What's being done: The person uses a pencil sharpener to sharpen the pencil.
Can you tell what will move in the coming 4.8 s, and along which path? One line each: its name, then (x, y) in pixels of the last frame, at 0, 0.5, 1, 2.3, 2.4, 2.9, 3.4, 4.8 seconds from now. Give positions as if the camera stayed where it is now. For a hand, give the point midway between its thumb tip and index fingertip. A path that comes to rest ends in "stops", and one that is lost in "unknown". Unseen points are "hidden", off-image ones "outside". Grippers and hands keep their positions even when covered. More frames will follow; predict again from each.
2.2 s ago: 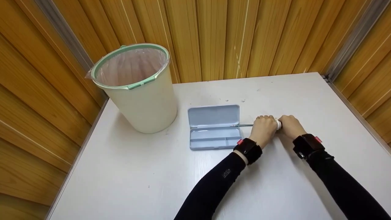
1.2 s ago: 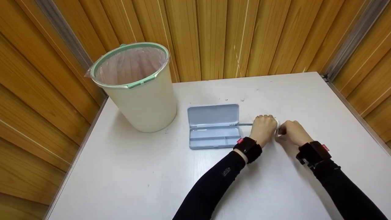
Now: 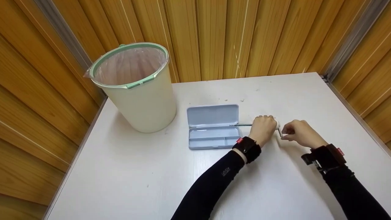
right hand: (285, 140) (287, 138) (287, 135) (285, 118) (285, 117) (283, 114) (280, 115) (280, 135)

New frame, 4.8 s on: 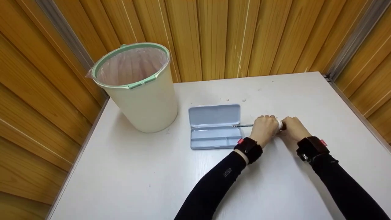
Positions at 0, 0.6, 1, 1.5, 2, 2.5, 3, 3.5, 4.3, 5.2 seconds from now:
right hand: (282, 135) (282, 139) (285, 142) (286, 142) (289, 139) (290, 136) (289, 123) (286, 117) (283, 127) (286, 142)

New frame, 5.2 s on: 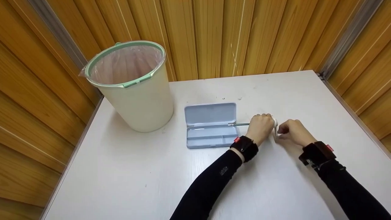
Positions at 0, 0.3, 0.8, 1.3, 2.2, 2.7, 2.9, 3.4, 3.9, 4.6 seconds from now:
right hand: (281, 139) (282, 139) (285, 136) (286, 126) (279, 114) (276, 127) (277, 133) (283, 139) (284, 124) (279, 114)

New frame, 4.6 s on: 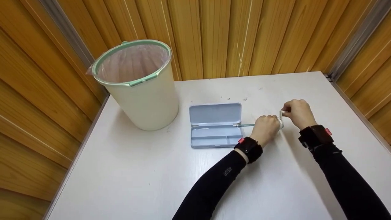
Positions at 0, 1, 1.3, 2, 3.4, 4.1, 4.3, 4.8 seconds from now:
left hand: (276, 125) (277, 126) (276, 125) (276, 124) (276, 125) (275, 127) (275, 127) (263, 126)
right hand: (285, 115) (284, 138) (288, 141) (290, 119) (281, 131) (281, 133) (279, 127) (272, 122)

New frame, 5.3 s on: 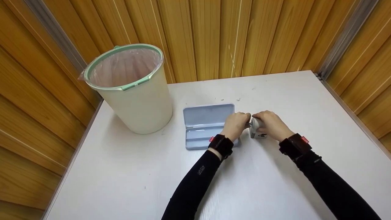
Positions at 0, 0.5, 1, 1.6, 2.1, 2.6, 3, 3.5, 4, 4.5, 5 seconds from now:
teal pencil: (247, 123) (247, 124) (246, 125) (245, 125) (245, 125) (244, 125) (242, 126) (240, 125) (222, 122) (216, 119) (213, 118)
left hand: (252, 126) (251, 127) (248, 127) (247, 127) (246, 129) (246, 129) (245, 130) (240, 129) (224, 125) (218, 123) (215, 124)

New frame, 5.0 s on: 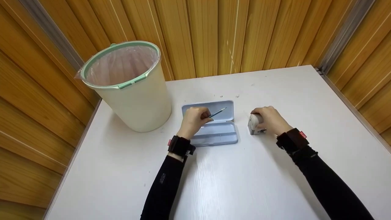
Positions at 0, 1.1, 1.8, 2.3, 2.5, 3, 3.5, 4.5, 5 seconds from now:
teal pencil: (211, 116) (204, 128) (203, 131) (203, 133) (204, 134) (197, 139) stops
light blue pencil case: (209, 123) (209, 123) (209, 123) (209, 123) (209, 123) (209, 123) (209, 124) (196, 130) (197, 130)
left hand: (214, 121) (208, 132) (206, 132) (203, 131) (204, 131) (199, 129) (194, 141) (197, 129) (231, 127)
right hand: (257, 123) (257, 122) (258, 123) (257, 123) (255, 122) (235, 127) (231, 135) (236, 130) (261, 122)

